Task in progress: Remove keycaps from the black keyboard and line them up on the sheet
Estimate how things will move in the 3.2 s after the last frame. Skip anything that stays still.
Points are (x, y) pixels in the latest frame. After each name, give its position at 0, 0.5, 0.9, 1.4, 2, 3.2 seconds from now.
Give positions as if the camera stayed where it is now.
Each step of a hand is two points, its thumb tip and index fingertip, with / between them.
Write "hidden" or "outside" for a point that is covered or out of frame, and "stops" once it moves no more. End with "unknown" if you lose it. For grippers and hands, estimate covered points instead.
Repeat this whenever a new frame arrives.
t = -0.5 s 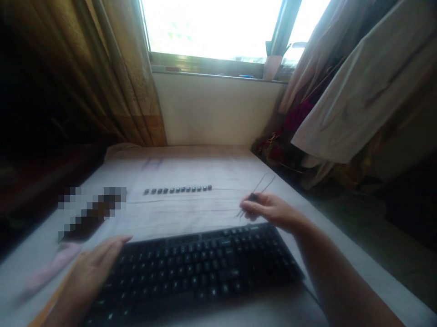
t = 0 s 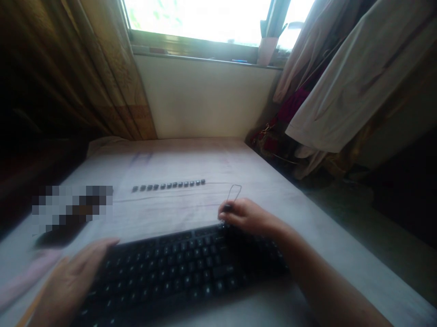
wire keycap puller: (228, 208) (221, 218) (224, 219) (232, 209) (199, 235) (188, 240)
black keycap: hidden hidden hidden (217, 227) (186, 244) (180, 241)
right hand: (221, 218)/(221, 222) (216, 227)/(217, 233) (219, 223)/(219, 229) (220, 213)/(219, 220) (185, 245)/(182, 250) (185, 244)/(179, 245)

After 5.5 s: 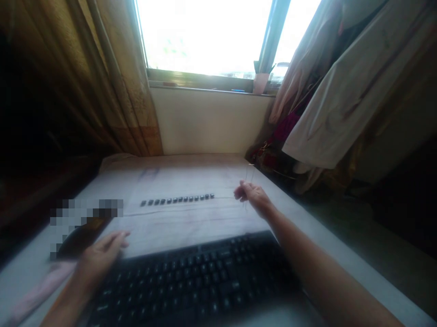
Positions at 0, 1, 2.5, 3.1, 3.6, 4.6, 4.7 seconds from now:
wire keycap puller: (244, 191) (241, 222) (253, 215) (231, 220) (203, 234) (228, 190) (228, 191)
black keycap: hidden hidden (238, 231) (215, 242) (187, 257) (222, 193) (221, 193)
right hand: (240, 178)/(234, 196) (235, 231)/(231, 233) (242, 219)/(241, 222) (218, 230)/(219, 232) (195, 242)/(190, 243) (222, 194)/(222, 193) (220, 193)/(221, 193)

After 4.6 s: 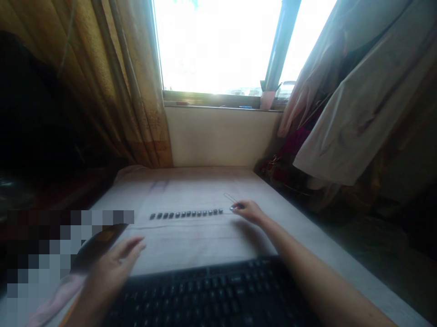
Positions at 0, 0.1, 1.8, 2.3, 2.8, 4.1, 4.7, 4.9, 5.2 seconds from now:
wire keycap puller: (238, 205) (238, 206) (235, 204) (276, 224) (265, 241) (271, 229) (256, 242) (241, 267) (235, 273)
black keycap: hidden hidden hidden hidden (255, 260) (254, 250) (235, 261) (217, 285) (214, 292)
left hand: (142, 248)/(141, 242) (136, 247)/(135, 242) (131, 248)/(132, 247) (136, 251)/(133, 252) (130, 250)/(131, 250) (134, 255)/(135, 251) (174, 267)/(173, 260) (216, 298)/(215, 285) (215, 296)/(212, 291)
right hand: (232, 209)/(231, 209) (230, 209)/(230, 208) (227, 205)/(228, 204) (271, 210)/(264, 233) (254, 250)/(254, 253) (258, 236)/(258, 244) (242, 249)/(240, 257) (225, 275)/(222, 283) (222, 275)/(217, 279)

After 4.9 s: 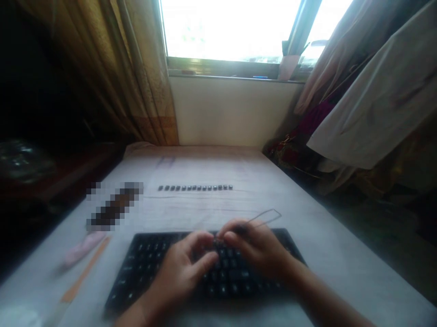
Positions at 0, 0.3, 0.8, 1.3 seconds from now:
wire keycap puller: (240, 229) (235, 234) (222, 248) (222, 250)
black keycap: (217, 242) (214, 248) (208, 248) (208, 247)
right hand: (225, 235)/(222, 241) (223, 235)/(217, 238) (213, 252)/(207, 246) (217, 252)/(209, 250)

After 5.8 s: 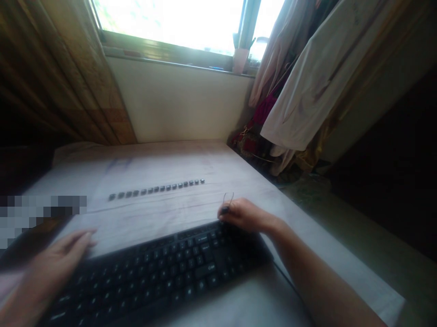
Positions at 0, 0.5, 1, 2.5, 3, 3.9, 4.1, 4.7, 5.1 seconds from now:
wire keycap puller: (225, 210) (240, 190) (225, 201) (173, 234) (204, 187) (212, 178) (213, 177) (214, 173) (175, 203)
black keycap: (223, 223) (225, 210) (210, 222) (161, 241) (192, 191) (206, 182) (208, 181) stops
right hand: (222, 218)/(219, 222) (229, 200)/(227, 204) (213, 210)/(213, 211) (164, 242)/(157, 241) (195, 194)/(192, 193) unknown

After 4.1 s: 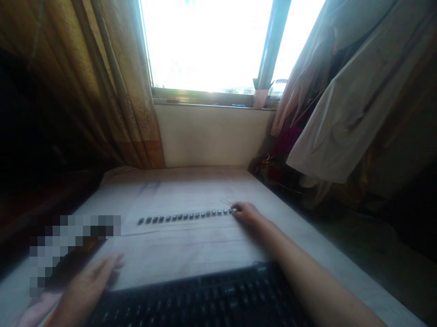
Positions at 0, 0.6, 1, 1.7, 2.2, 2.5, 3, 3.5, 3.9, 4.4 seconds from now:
wire keycap puller: (237, 207) (242, 207) (205, 240) (132, 302) outside outside outside outside (129, 308) (132, 299)
black keycap: hidden hidden hidden hidden hidden hidden hidden hidden outside (116, 320)
left hand: (115, 257)/(119, 258) (111, 260)/(124, 265) (118, 273)/(142, 283) (113, 283)/(124, 271) (112, 284)/(123, 272) (113, 284)/(128, 270) (123, 317)/(132, 300) (124, 326)/(137, 302) (122, 325)/(134, 300) outside/(133, 314)
right hand: (231, 211)/(231, 208) (234, 196)/(228, 211) (193, 235)/(196, 253) outside/(119, 322) outside outside outside outside (117, 314)/(115, 317) (121, 309)/(113, 318)

